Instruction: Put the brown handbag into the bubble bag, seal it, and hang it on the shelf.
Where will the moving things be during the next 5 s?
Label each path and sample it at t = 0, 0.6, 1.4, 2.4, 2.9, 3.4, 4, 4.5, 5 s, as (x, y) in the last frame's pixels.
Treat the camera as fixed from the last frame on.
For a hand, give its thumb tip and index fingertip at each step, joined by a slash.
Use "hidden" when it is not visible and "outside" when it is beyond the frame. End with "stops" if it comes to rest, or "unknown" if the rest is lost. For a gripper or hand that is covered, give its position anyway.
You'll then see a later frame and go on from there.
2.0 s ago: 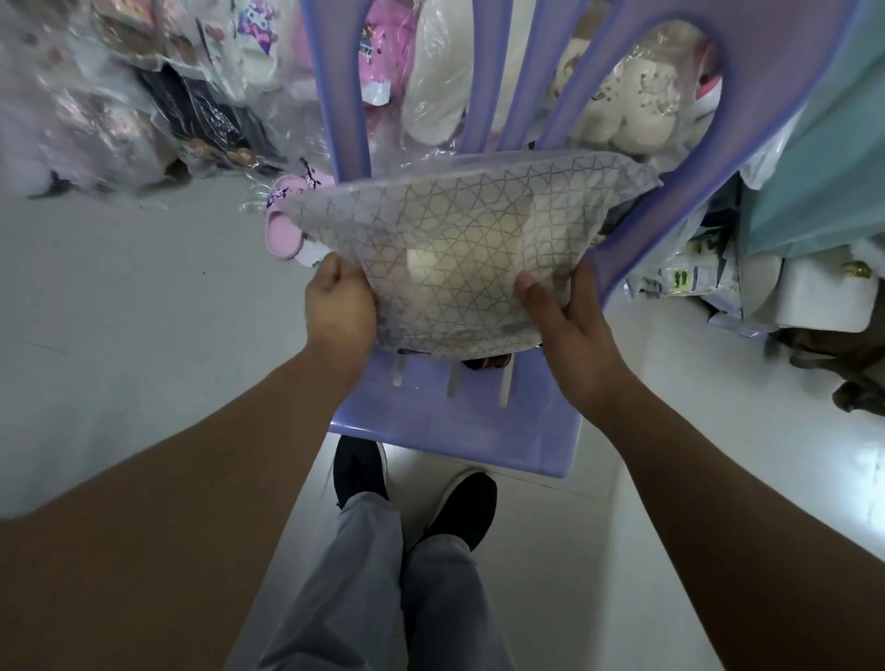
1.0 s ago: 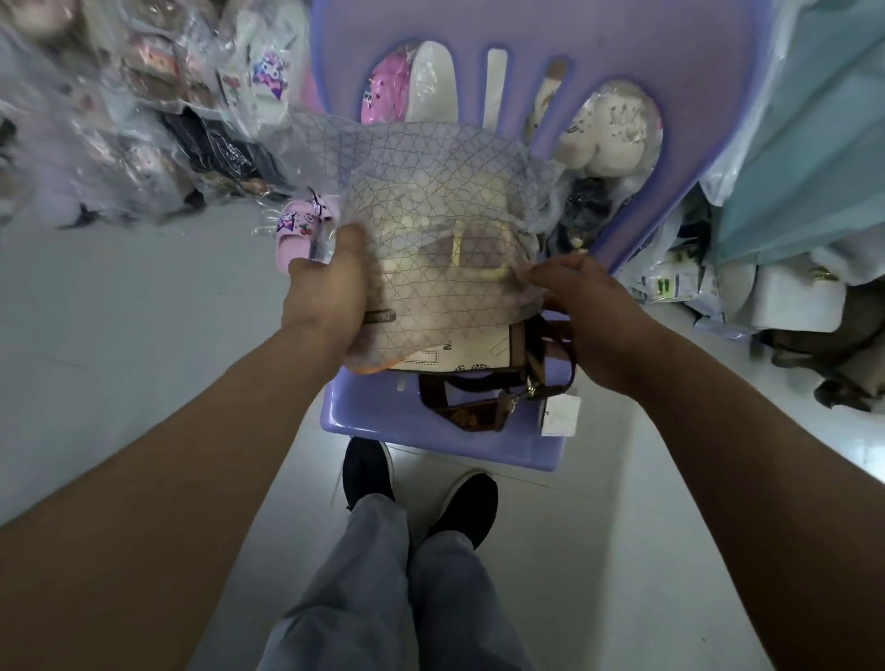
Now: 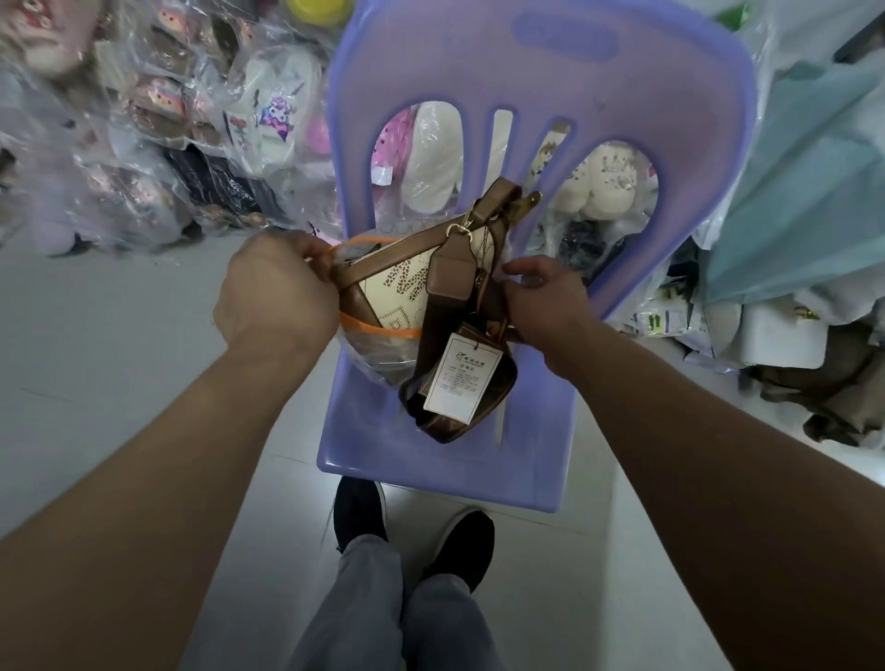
brown and cream handbag: (422, 288) (451, 240) (471, 259) (487, 298) (520, 298) (514, 294) (494, 315) (513, 309) (501, 309)
clear bag with orange zip: (401, 304) (430, 218) (441, 236) (497, 286) (520, 292) (519, 286) (515, 304) (532, 294) (504, 289)
left hand: (315, 257)/(330, 250) (311, 142)/(325, 102) (555, 324)/(464, 289) (475, 222)/(485, 208) (529, 277)/(567, 215) (530, 254)/(586, 206) (510, 272)/(537, 223) (501, 222)/(501, 212) (540, 233)/(548, 216)
right hand: (500, 275)/(500, 273) (569, 228)/(544, 235) (547, 247)/(539, 253) (573, 295)/(590, 271) (577, 274)/(613, 245) (614, 253)/(620, 237) (527, 267)/(555, 223) (576, 200)/(589, 175) (562, 213)/(535, 211)

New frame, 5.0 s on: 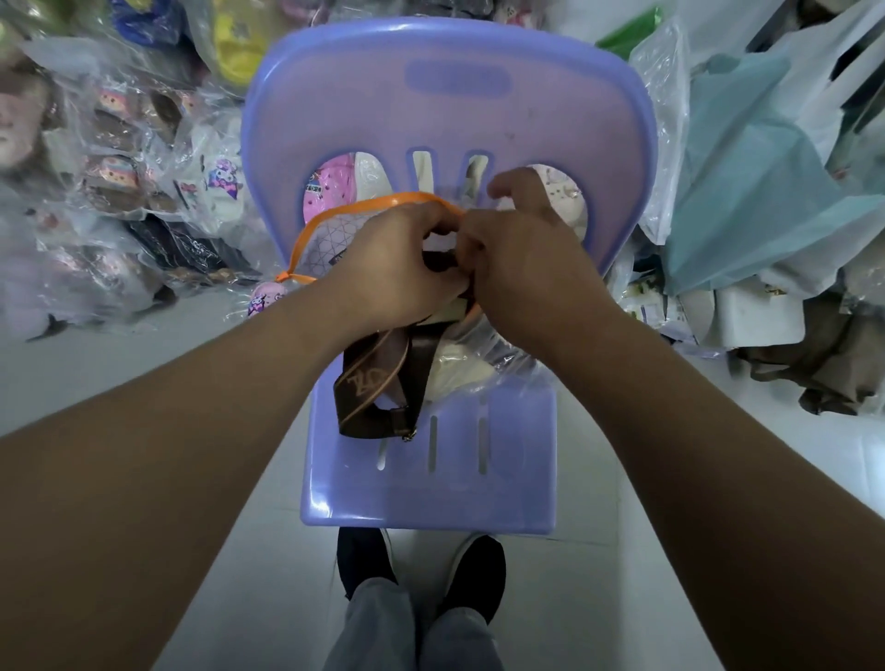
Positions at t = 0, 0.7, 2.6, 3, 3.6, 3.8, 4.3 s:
brown and cream handbag: (442, 346) (428, 350) (411, 377) (402, 337) (397, 322) (400, 328) (401, 347)
clear bag with orange zip: (442, 325) (402, 294) (414, 357) (409, 321) (405, 310) (406, 316) (411, 331)
left hand: (468, 266)/(474, 248) (428, 293)/(432, 289) unknown
right hand: (484, 244)/(460, 245) (453, 311)/(440, 309) (422, 303)/(437, 291) (417, 280)/(438, 278) (422, 280)/(442, 278) (429, 275)/(450, 279) (419, 329)/(437, 346)

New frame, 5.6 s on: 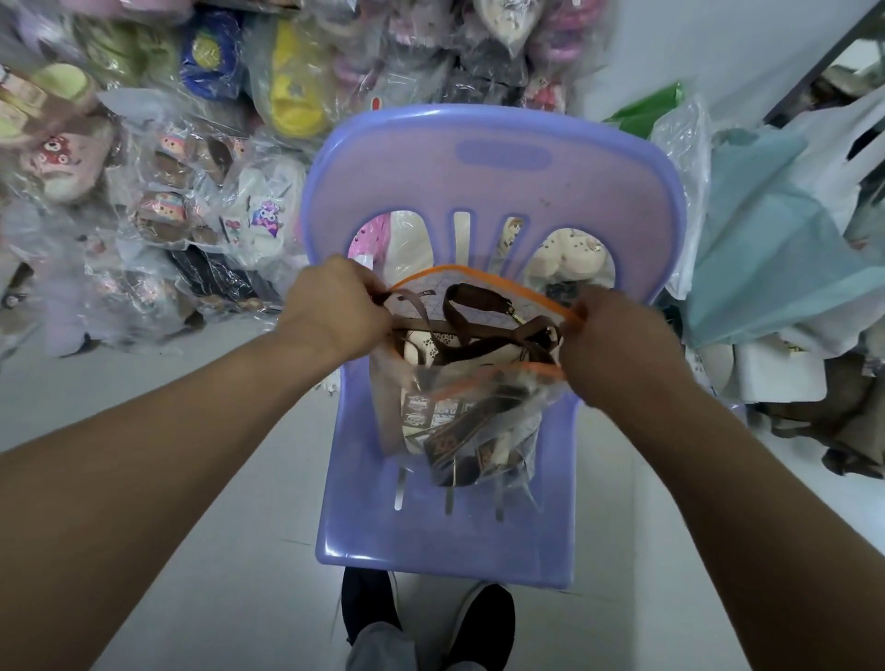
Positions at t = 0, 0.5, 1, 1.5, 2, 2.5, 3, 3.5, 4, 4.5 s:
brown and cream handbag: (454, 394) (476, 333) (528, 311) hidden hidden hidden hidden hidden hidden hidden
clear bag with orange zip: (463, 387) (483, 319) (539, 311) hidden hidden hidden hidden hidden hidden hidden
left hand: (377, 308)/(390, 300) (417, 257)/(390, 232) (339, 171)/(374, 155) unknown
right hand: (581, 333)/(575, 330) (635, 250)/(612, 242) (787, 208)/(766, 193) unknown

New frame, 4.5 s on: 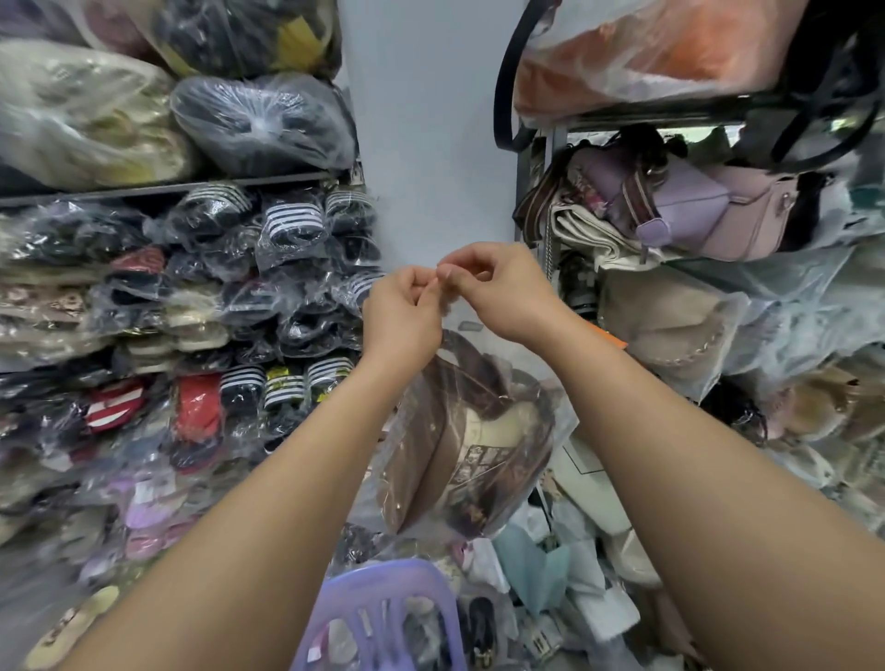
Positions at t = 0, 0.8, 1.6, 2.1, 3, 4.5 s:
brown and cream handbag: (467, 450) (450, 422) (429, 470) (491, 471) (584, 379) (624, 329)
clear bag with orange zip: (473, 422) (461, 373) (462, 419) (500, 433) (568, 358) (629, 318)
left hand: (439, 273)/(444, 289) (367, 213)/(377, 225) (455, 228)/(458, 238) (481, 409)/(463, 335) (522, 362)/(547, 377) (599, 335)/(596, 343)
right hand: (444, 270)/(439, 272) (552, 262)/(555, 278) (480, 380)/(501, 296) (511, 360)/(509, 362) (629, 390)/(630, 400) (643, 343)/(659, 358)

